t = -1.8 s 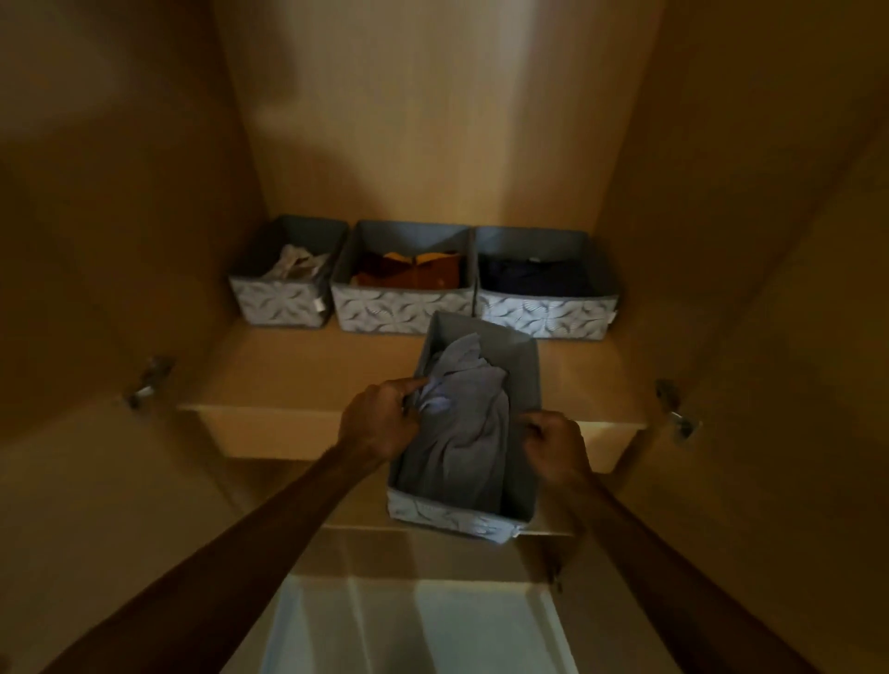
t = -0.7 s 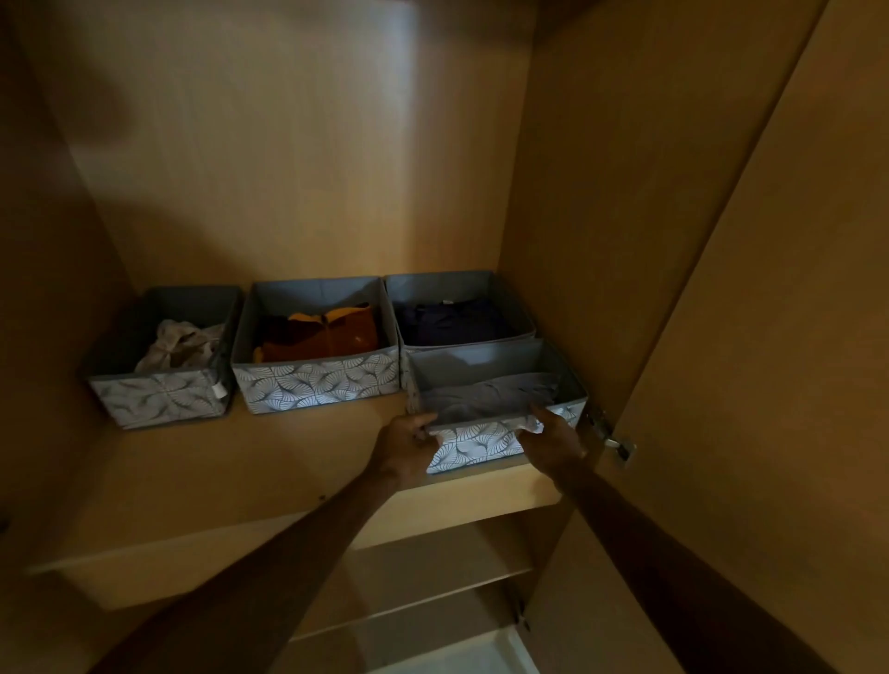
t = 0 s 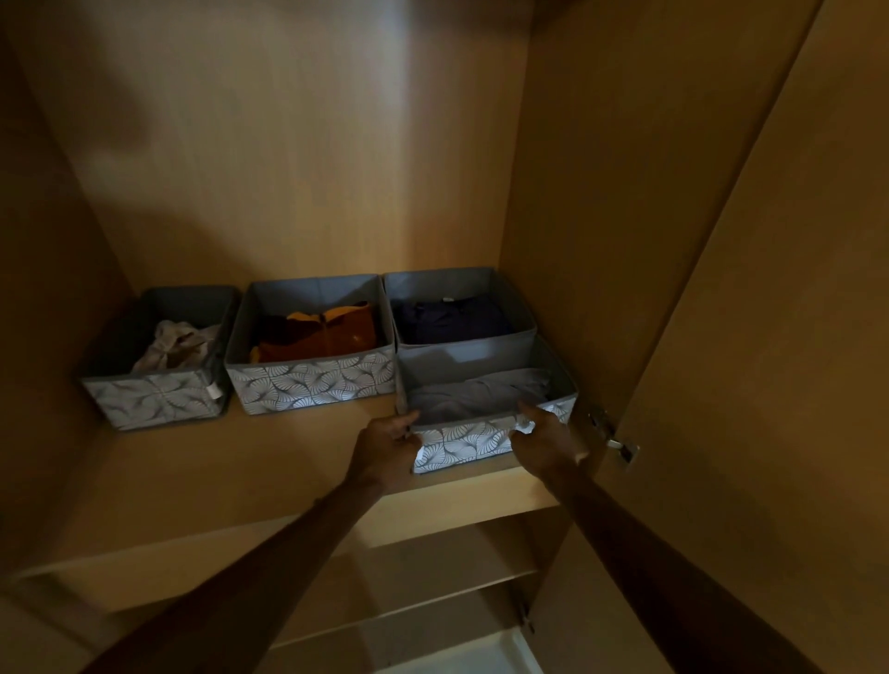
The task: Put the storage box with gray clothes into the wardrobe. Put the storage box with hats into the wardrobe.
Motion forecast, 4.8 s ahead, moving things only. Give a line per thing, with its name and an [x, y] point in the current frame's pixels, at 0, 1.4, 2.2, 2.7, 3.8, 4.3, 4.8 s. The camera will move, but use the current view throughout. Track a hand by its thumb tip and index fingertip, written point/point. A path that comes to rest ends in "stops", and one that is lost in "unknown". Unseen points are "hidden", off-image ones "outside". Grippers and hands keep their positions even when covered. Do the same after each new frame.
patterned storage box with gray clothes: [483, 403] [460, 405] stops
left hand: [418, 439]/[415, 413] outside unknown
right hand: [516, 431]/[522, 399] [419, 661]/[412, 662] outside unknown

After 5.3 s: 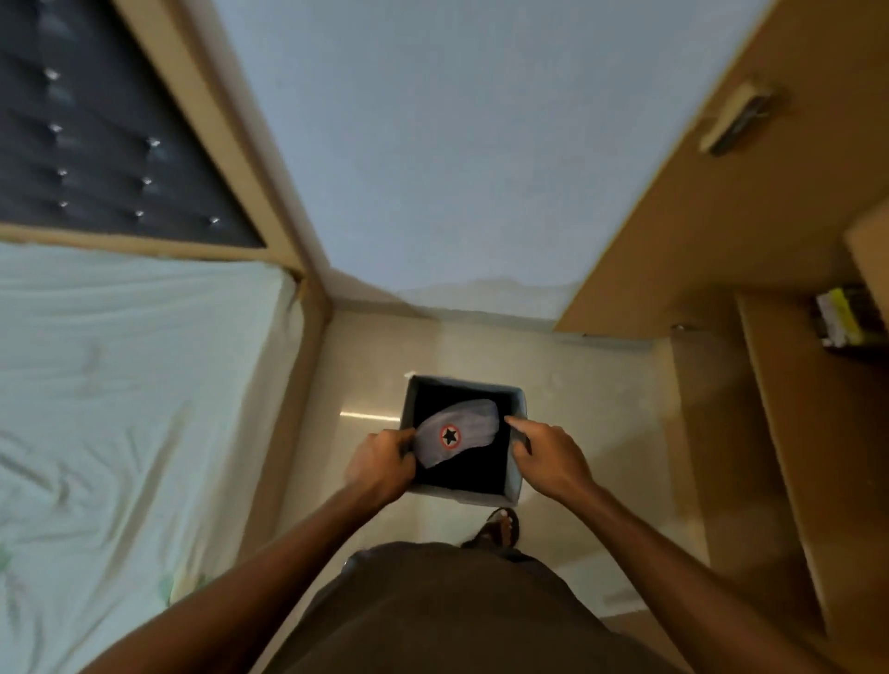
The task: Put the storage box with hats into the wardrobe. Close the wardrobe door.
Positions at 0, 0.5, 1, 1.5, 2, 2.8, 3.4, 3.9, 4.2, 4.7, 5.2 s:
small patterned storage box with hats: [463, 439] [675, 346] outside outside outside outside outside stops
left hand: [414, 456]/[424, 456] [630, 328]/[644, 320] outside outside outside outside outside outside [801, 266]/[803, 264] [708, 290]/[713, 290] [765, 479]/[788, 483]
right hand: [518, 440]/[507, 415] [725, 373]/[723, 349] outside outside outside outside outside outside [863, 300]/[868, 291] [768, 343]/[774, 337] [846, 605]/[866, 598]

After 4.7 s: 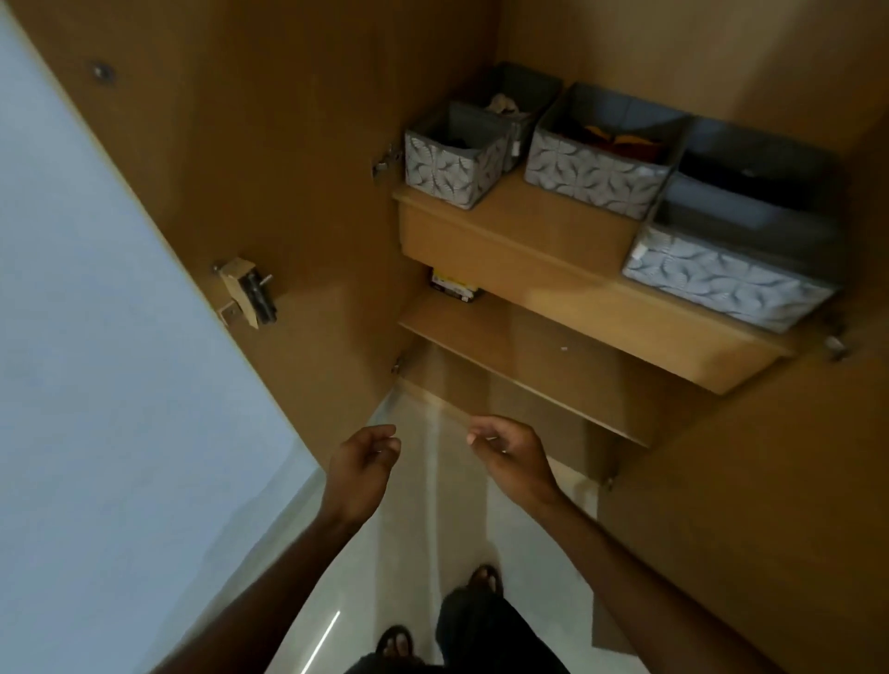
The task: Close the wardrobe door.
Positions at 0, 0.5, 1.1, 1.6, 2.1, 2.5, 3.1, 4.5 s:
wooden wardrobe door with keyhole: [778, 514] [778, 514] outside outside outside outside outside [586, 260]
wooden wardrobe door with poster and latch: [250, 195] [250, 195] [250, 195] [250, 195] [250, 195] [250, 195] [250, 195] [249, 74]
left hand: [395, 443]/[396, 431] [598, 585]/[612, 579] outside outside [724, 357]/[783, 362] [640, 209]/[668, 237] [625, 129]/[666, 143] [137, 193]/[87, 165]
right hand: [470, 437]/[467, 423] [724, 626]/[725, 613] outside outside [723, 390]/[714, 363] [645, 289]/[643, 254] [629, 214]/[622, 171] [235, 202]/[232, 174]

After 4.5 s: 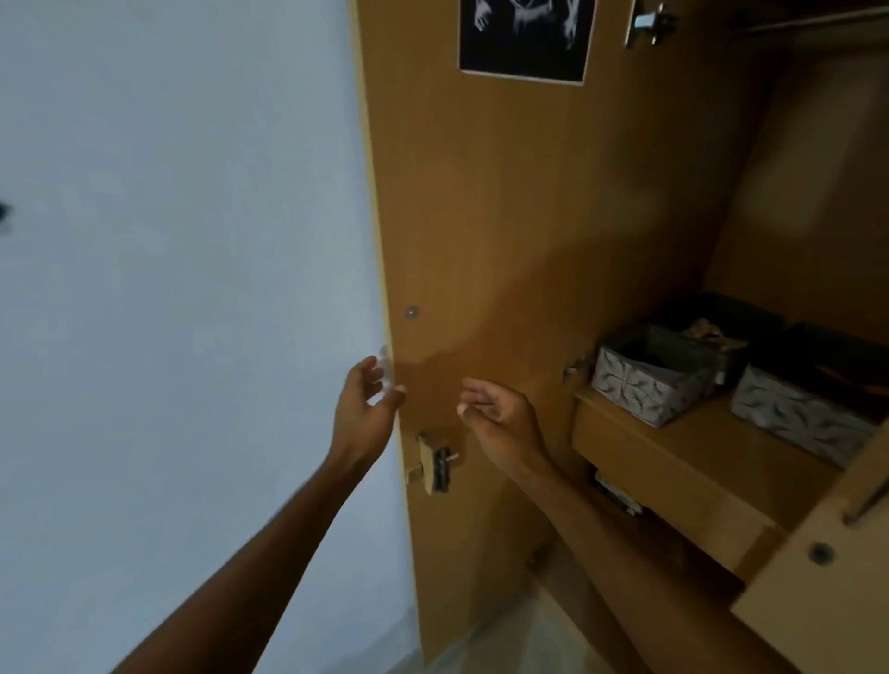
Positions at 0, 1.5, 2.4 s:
wooden wardrobe door with keyhole: [840, 584] outside outside
wooden wardrobe door with poster and latch: [486, 292] [683, 288] [660, 287]
left hand: [400, 387]/[379, 361] [801, 445]/[804, 434] [814, 443]/[838, 424]
right hand: [460, 405]/[463, 381] [854, 442]/outside outside

